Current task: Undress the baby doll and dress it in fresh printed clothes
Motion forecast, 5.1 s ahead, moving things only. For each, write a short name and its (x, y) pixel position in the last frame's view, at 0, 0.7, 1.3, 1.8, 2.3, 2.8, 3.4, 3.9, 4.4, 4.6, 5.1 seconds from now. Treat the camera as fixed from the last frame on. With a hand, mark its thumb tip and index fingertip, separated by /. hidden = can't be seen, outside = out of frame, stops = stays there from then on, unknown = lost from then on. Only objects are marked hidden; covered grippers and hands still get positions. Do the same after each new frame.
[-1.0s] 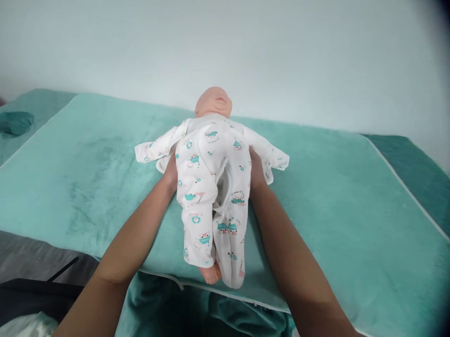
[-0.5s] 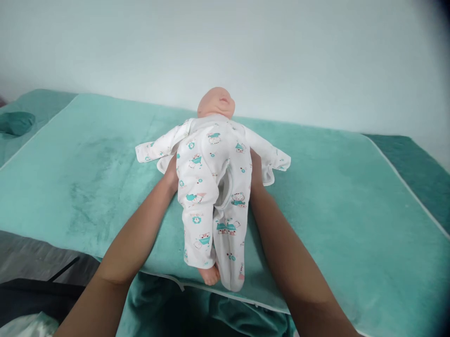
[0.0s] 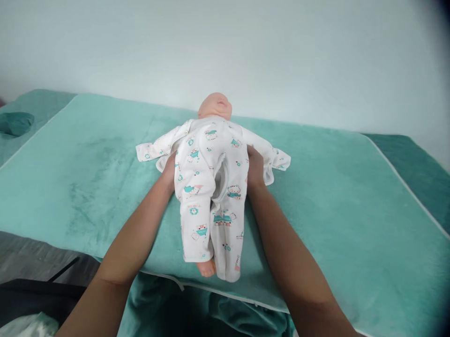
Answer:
white printed baby pants: (212, 189) (212, 186) (213, 194) (212, 221) (207, 220) (209, 227) (214, 233) (222, 244) (227, 249) (220, 235) (215, 202)
left hand: (188, 148)/(191, 152) (183, 142)/(192, 145) (185, 164)/(182, 155) (202, 269)/(198, 246) (195, 264)/(193, 249) (191, 266)/(194, 261) (199, 277)/(197, 267) (215, 285)/(224, 288) (189, 281)/(193, 280) (167, 247)/(172, 242) (187, 182)/(192, 174)
right hand: (234, 151)/(232, 150) (242, 144)/(233, 143) (245, 165)/(243, 157) (216, 270)/(212, 259) (206, 256)/(204, 250) (215, 268)/(212, 273) (228, 268)/(232, 257) (240, 281)/(243, 286) (243, 292)/(247, 294) (243, 280)/(242, 285) (228, 183)/(224, 182)

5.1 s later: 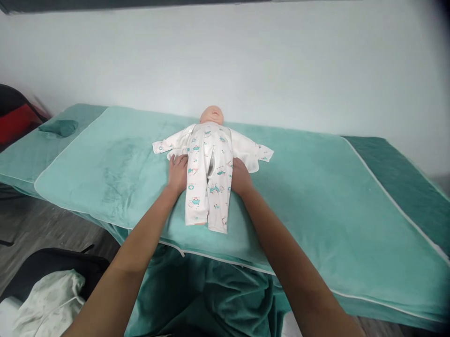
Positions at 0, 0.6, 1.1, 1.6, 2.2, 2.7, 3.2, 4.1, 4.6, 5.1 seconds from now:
white printed baby pants: (210, 176) (209, 173) (211, 176) (208, 178) (204, 184) stops
white printed baby shirt: (212, 141) (211, 140) (212, 142) (211, 144) (211, 145) (210, 147) (208, 148) (207, 150) (208, 152) (208, 154)
left hand: (191, 168)/(195, 163) (197, 172)/(199, 161) (200, 176)/(201, 170) (192, 176)/(190, 181) (174, 164)/(169, 158) (173, 176)/(177, 171) (182, 177)/(186, 173) (182, 176)/(186, 174) (184, 180)/(188, 179) (205, 185)/(204, 189)
right hand: (223, 170)/(220, 170) (228, 176)/(230, 179) (226, 177)/(226, 183) (224, 180)/(221, 183) (248, 176)/(249, 173) (256, 168)/(261, 161) (216, 175)/(204, 169) (215, 180)/(219, 186) (194, 139)/(187, 139) (214, 122)/(209, 122)

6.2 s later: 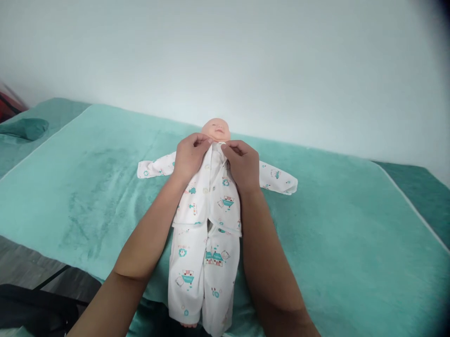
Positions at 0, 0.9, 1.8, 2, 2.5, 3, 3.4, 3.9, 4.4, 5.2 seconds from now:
left hand: (212, 141)/(213, 145) (212, 151)/(216, 149) (213, 147)/(213, 144) (212, 146)/(214, 143) (213, 148)/(214, 150) (207, 148)/(213, 147) (203, 149)/(213, 150) (202, 154)/(210, 154) (211, 172)/(210, 174) (214, 171)/(210, 170)
right hand: (223, 146)/(222, 148) (225, 153)/(227, 154) (219, 153)/(217, 155) (216, 155)/(215, 159) (217, 153)/(213, 157) (219, 154)/(217, 147) (224, 155)/(216, 153) (224, 151)/(225, 154) (216, 173)/(218, 176) (214, 175)/(217, 170)

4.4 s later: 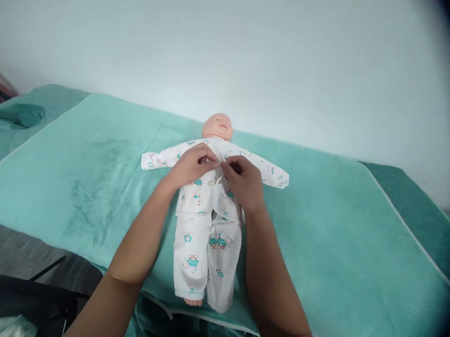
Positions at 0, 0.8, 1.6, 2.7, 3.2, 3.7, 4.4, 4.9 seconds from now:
right hand: (222, 164)/(223, 168) (220, 166)/(222, 162) (218, 167)/(220, 156) (219, 172)/(221, 163) stops

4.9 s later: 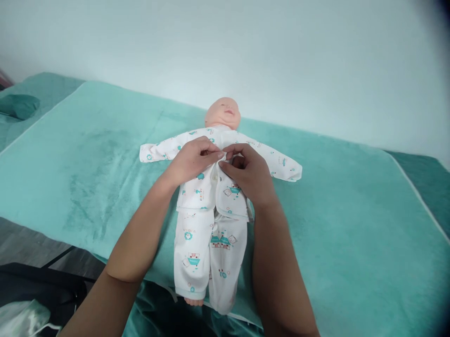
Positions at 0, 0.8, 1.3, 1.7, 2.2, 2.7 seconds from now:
left hand: (223, 155)/(223, 160) (216, 158)/(220, 150) (219, 154)/(212, 165) (216, 180)/(215, 181) (220, 177)/(218, 178) (226, 178)/(221, 178)
right hand: (221, 164)/(224, 154) (221, 164)/(224, 153) (229, 155)/(229, 155) (218, 185)/(230, 192) (226, 180)/(230, 185) (223, 180)/(227, 185)

